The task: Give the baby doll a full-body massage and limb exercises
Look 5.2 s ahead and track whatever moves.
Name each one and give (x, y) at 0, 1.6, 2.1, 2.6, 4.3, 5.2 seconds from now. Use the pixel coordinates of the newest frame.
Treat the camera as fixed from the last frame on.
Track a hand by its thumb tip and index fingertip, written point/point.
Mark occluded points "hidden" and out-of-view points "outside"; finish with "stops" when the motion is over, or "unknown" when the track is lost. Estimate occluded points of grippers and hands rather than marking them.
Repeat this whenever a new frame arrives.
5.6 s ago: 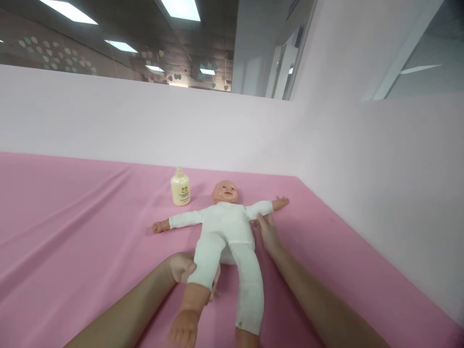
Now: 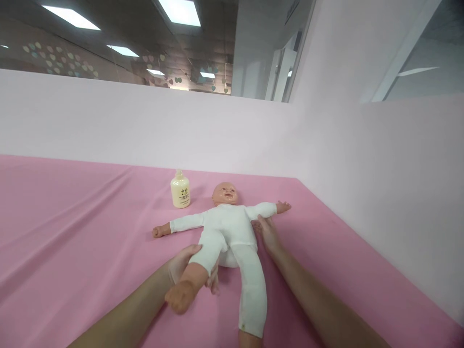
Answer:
left hand: (201, 241)/(209, 272) (204, 232)/(205, 254) unknown
right hand: (258, 215)/(257, 210) (249, 232)/(242, 220) (261, 213)/(258, 214) (256, 216)/(254, 212) (246, 227)/(244, 215) (263, 214)/(267, 210)

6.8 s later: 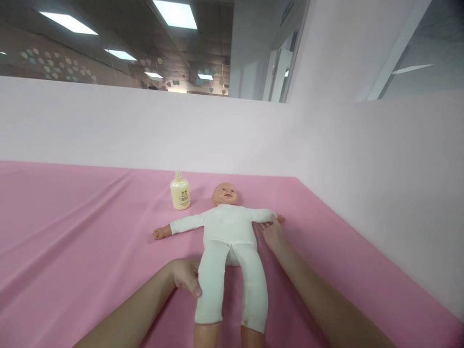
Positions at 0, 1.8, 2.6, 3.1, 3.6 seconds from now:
left hand: (196, 297)/(212, 299) (200, 230)/(217, 249) (202, 293)/(223, 285) (209, 240)/(229, 250) (204, 290)/(225, 285)
right hand: (270, 214)/(266, 212) (246, 229)/(245, 219) (265, 214)/(262, 212) (245, 230)/(246, 219) (266, 214)/(264, 212)

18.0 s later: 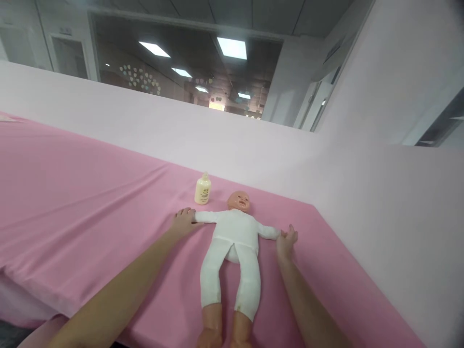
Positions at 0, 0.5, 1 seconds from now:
left hand: (200, 219)/(196, 212) (203, 214)/(201, 204) (214, 220)/(219, 211)
right hand: (281, 235)/(291, 226) (242, 219)/(241, 206) unknown

